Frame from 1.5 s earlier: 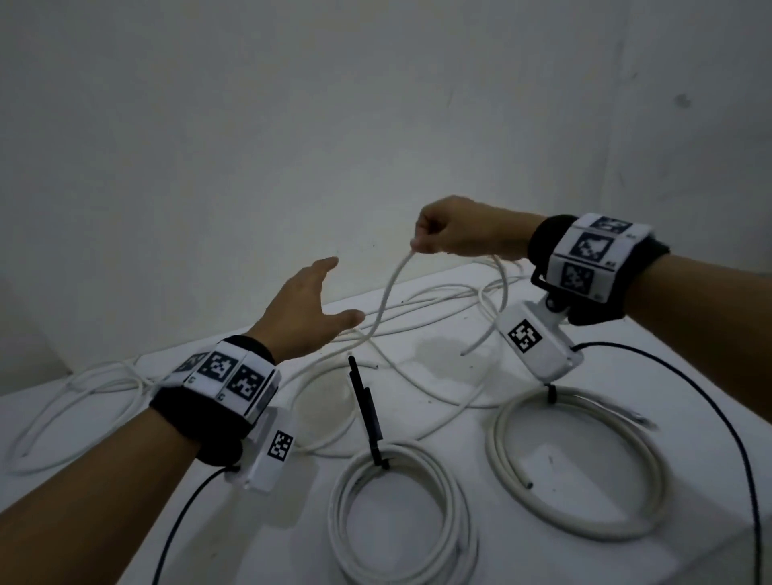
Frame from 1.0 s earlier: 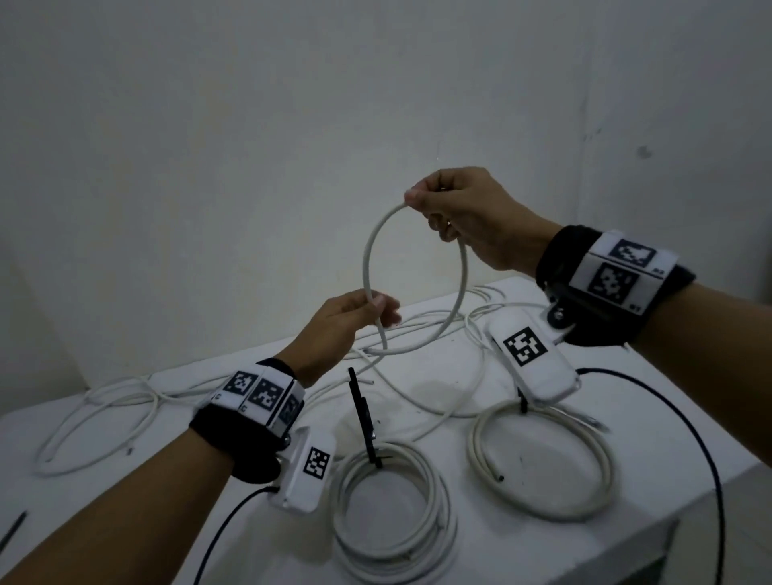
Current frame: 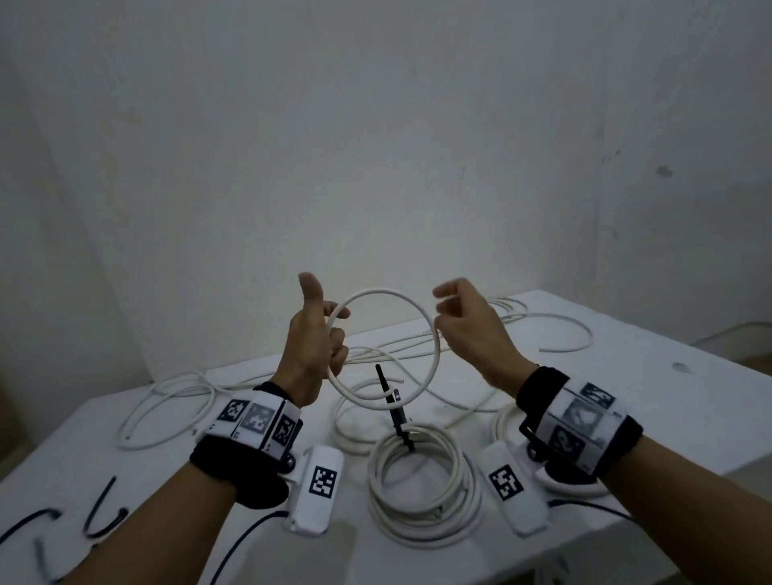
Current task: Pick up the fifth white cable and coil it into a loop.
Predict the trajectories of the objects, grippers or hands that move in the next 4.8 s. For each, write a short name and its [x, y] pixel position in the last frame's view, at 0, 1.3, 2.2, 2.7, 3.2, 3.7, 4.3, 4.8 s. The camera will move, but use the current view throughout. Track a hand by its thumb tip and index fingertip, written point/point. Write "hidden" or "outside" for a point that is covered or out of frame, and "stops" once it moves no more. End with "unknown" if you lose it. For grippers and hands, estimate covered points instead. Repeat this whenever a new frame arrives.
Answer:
short white cable: [382, 347] [384, 358] [344, 339] [342, 361] [365, 358] [368, 360] [357, 368] [324, 346]
left hand: [307, 269]/[351, 316] [347, 317]/[354, 329] [299, 308]/[297, 304] [297, 331]/[296, 329] [329, 318]/[330, 320] [330, 319]/[339, 313] [317, 314]/[334, 332] [269, 310]/[289, 321]
right hand: [441, 320]/[430, 299] [392, 304]/[404, 309] [392, 370]/[397, 396] [377, 332]/[354, 319] [370, 307]/[356, 310] [371, 302]/[362, 321] [358, 307]/[346, 322] [397, 376]/[404, 384]

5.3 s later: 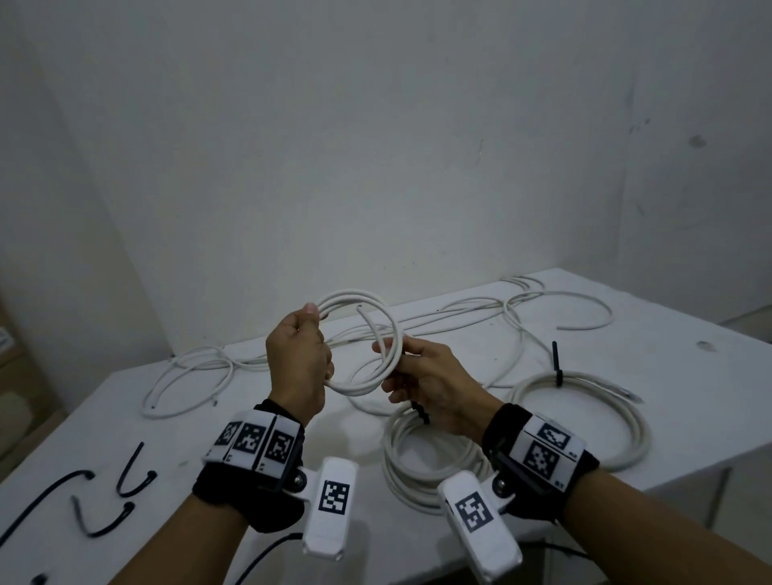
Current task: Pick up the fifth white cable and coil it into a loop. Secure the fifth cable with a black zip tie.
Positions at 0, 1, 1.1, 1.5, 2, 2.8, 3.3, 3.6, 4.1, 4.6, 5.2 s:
short white cable: [357, 343] [371, 384] [370, 386] [368, 382] [356, 376] [154, 504] [87, 526] [34, 542] outside [25, 545] [289, 428]
black zip tie: hidden hidden hidden hidden hidden hidden outside outside outside outside [317, 422]
left hand: [312, 304]/[324, 317] [342, 323]/[345, 352] [342, 323]/[345, 352] [342, 320]/[348, 346] [323, 344]/[336, 360] [129, 437]/[107, 459] [42, 463]/[34, 494] outside outside outside [254, 357]/[260, 379]
right hand: [385, 358]/[373, 350] [369, 332]/[383, 350] [371, 332]/[381, 351] [371, 326]/[376, 345] [375, 329]/[378, 341] [175, 444]/[183, 457] [123, 464]/[117, 482] [111, 473]/[106, 496] outside [178, 573]/outside [341, 427]/[338, 427]

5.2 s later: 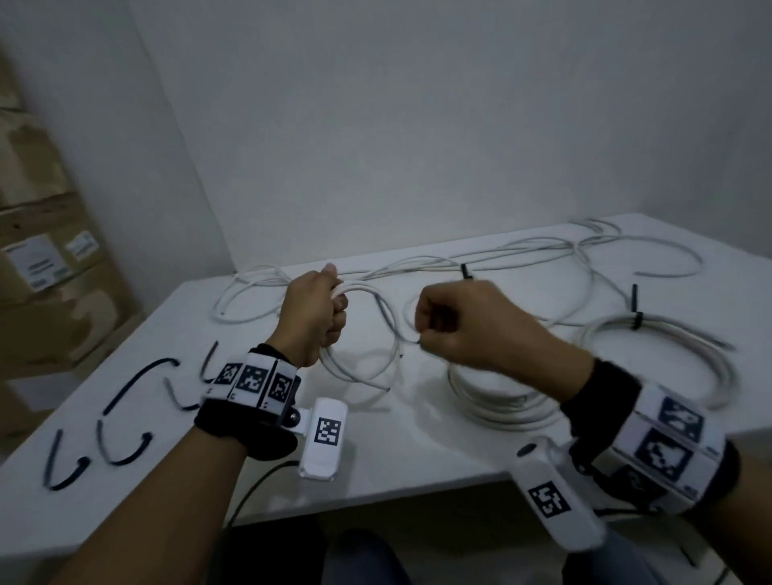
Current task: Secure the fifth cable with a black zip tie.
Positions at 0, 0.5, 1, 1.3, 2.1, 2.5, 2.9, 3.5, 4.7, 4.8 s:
short white cable: [361, 335] [426, 333] [412, 321] [398, 325] [393, 326] [392, 328] [391, 341] [390, 323] [366, 319] [366, 317]
black zip tie: [396, 328] [435, 284] [436, 269] [427, 270] [424, 284] [421, 294] [419, 301] [413, 243] [328, 228] [327, 227]
left hand: [330, 265]/[336, 285] [429, 253]/[427, 273] [424, 251]/[422, 265] [412, 261]/[409, 272] [404, 276]/[404, 283] [410, 278]/[409, 289] [416, 273]/[413, 285] [407, 252]/[404, 272] [341, 254]/[336, 263] [340, 253]/[346, 261]
right hand: [421, 334]/[420, 333] [460, 292]/[455, 289] [453, 268]/[455, 241] [444, 270]/[444, 241] [440, 289]/[429, 265] [422, 290]/[424, 275] [424, 269]/[428, 279] [430, 199]/[435, 210] [392, 301]/[404, 307] [391, 300]/[403, 302]

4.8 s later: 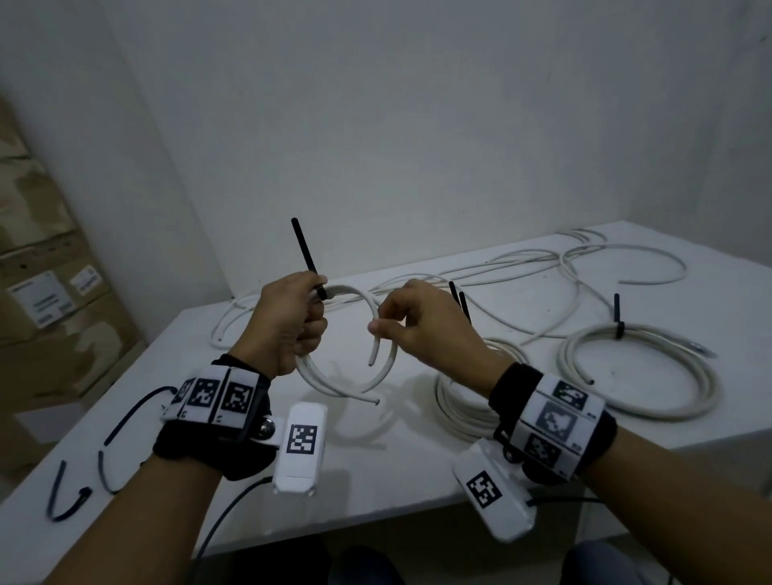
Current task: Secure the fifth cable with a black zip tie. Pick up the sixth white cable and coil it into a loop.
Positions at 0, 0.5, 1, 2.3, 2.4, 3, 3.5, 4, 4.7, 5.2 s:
short white cable: [346, 341] [357, 346] [368, 348] [475, 343] [478, 348] [487, 368] stops
black zip tie: [308, 257] [323, 261] [352, 257] [506, 283] [505, 288] [474, 309] [467, 318] stops
long white cable: [507, 322] [507, 322] [507, 322] [507, 322] [507, 322] [507, 322] [507, 322] [507, 322] [520, 233] [532, 208]
left hand: [320, 281]/[326, 289] [335, 284]/[334, 294] [360, 273]/[360, 293] [458, 351]/[437, 322] [449, 345]/[436, 330] [459, 370]/[440, 361] [466, 361]/[428, 357] [416, 293]/[411, 294] [484, 241]/[487, 234] [440, 210]/[440, 216]
right hand: [369, 324]/[381, 325] [385, 331]/[410, 320] [378, 307]/[379, 298] [505, 322]/[512, 332] [507, 327]/[512, 335] [506, 330]/[495, 337] [485, 327]/[491, 311] [495, 306]/[502, 305] [491, 227]/[496, 229] [559, 232]/[561, 237]

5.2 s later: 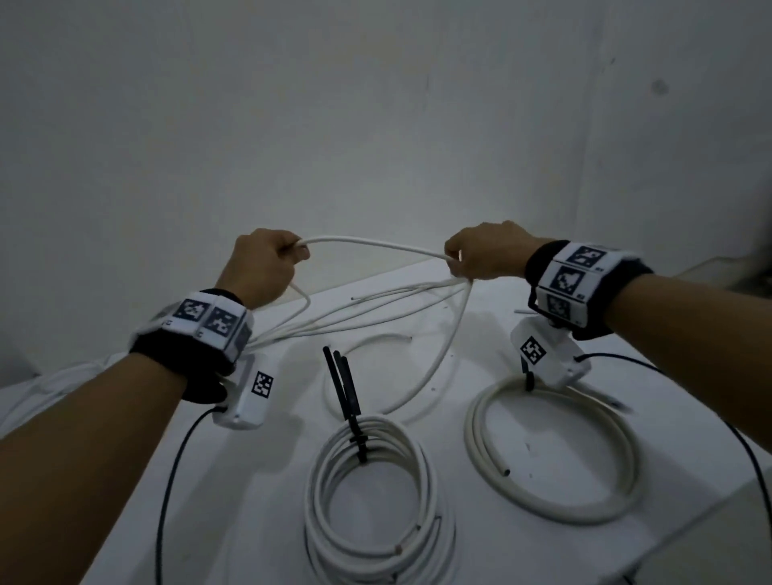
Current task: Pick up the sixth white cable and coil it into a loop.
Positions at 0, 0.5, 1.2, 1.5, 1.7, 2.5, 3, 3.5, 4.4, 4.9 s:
long white cable: [404, 259] [366, 227] [400, 240] [399, 219] [384, 220] hidden hidden hidden hidden hidden
left hand: [303, 246]/[307, 253] [317, 232]/[276, 170] [258, 236]/[257, 225] [325, 157]/[326, 197] [235, 144]/[249, 185] [114, 129]/[169, 211] [132, 173]/[218, 286] [118, 233]/[145, 291] [131, 262]/[144, 286] [107, 260]/[94, 284]
right hand: [453, 265]/[456, 271] [406, 207]/[411, 226] [438, 218]/[449, 239] [390, 203]/[405, 225] [442, 222]/[455, 250] [329, 240]/[321, 248] [179, 287]/[202, 268] [274, 217]/[296, 221] [209, 271]/[215, 298] [188, 233]/[191, 259]

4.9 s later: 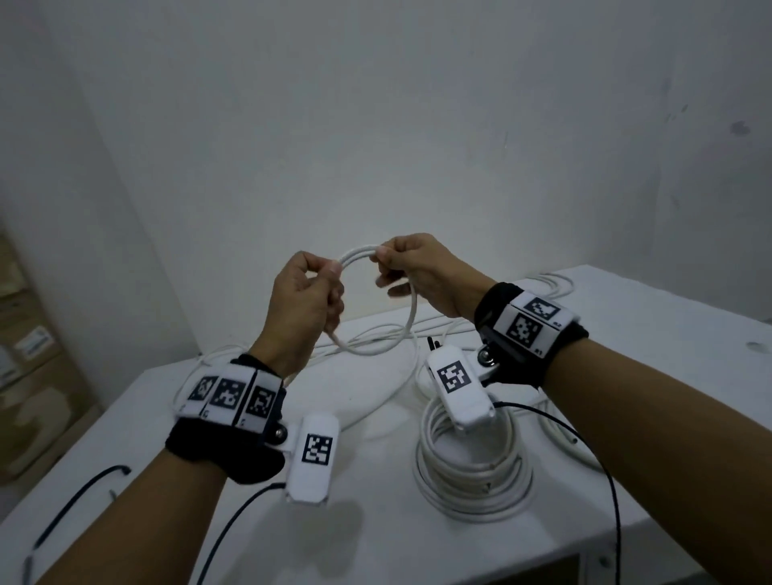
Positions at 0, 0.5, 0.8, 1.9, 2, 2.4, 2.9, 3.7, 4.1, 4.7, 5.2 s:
long white cable: [373, 303] [298, 276] [274, 280] [355, 324] [364, 322] [388, 324] [398, 317] [336, 310] [364, 332] [390, 316] [399, 314]
left hand: [334, 261]/[331, 273] [246, 246]/[238, 257] [214, 261]/[205, 268] [290, 294]/[282, 304] [308, 292]/[300, 304] [351, 278]/[343, 293] [357, 271]/[352, 292] [281, 271]/[289, 293] [319, 287]/[325, 311] [362, 262]/[364, 290] [364, 251]/[364, 275]
right hand: [373, 248]/[374, 262] [301, 374]/[301, 411] [270, 387]/[268, 418] [391, 257]/[382, 269] [387, 253]/[376, 269] [390, 265]/[376, 271] [396, 250]/[384, 255] [406, 342]/[402, 335] [404, 277]/[385, 281] [412, 243]/[395, 253] [410, 249]/[401, 263]

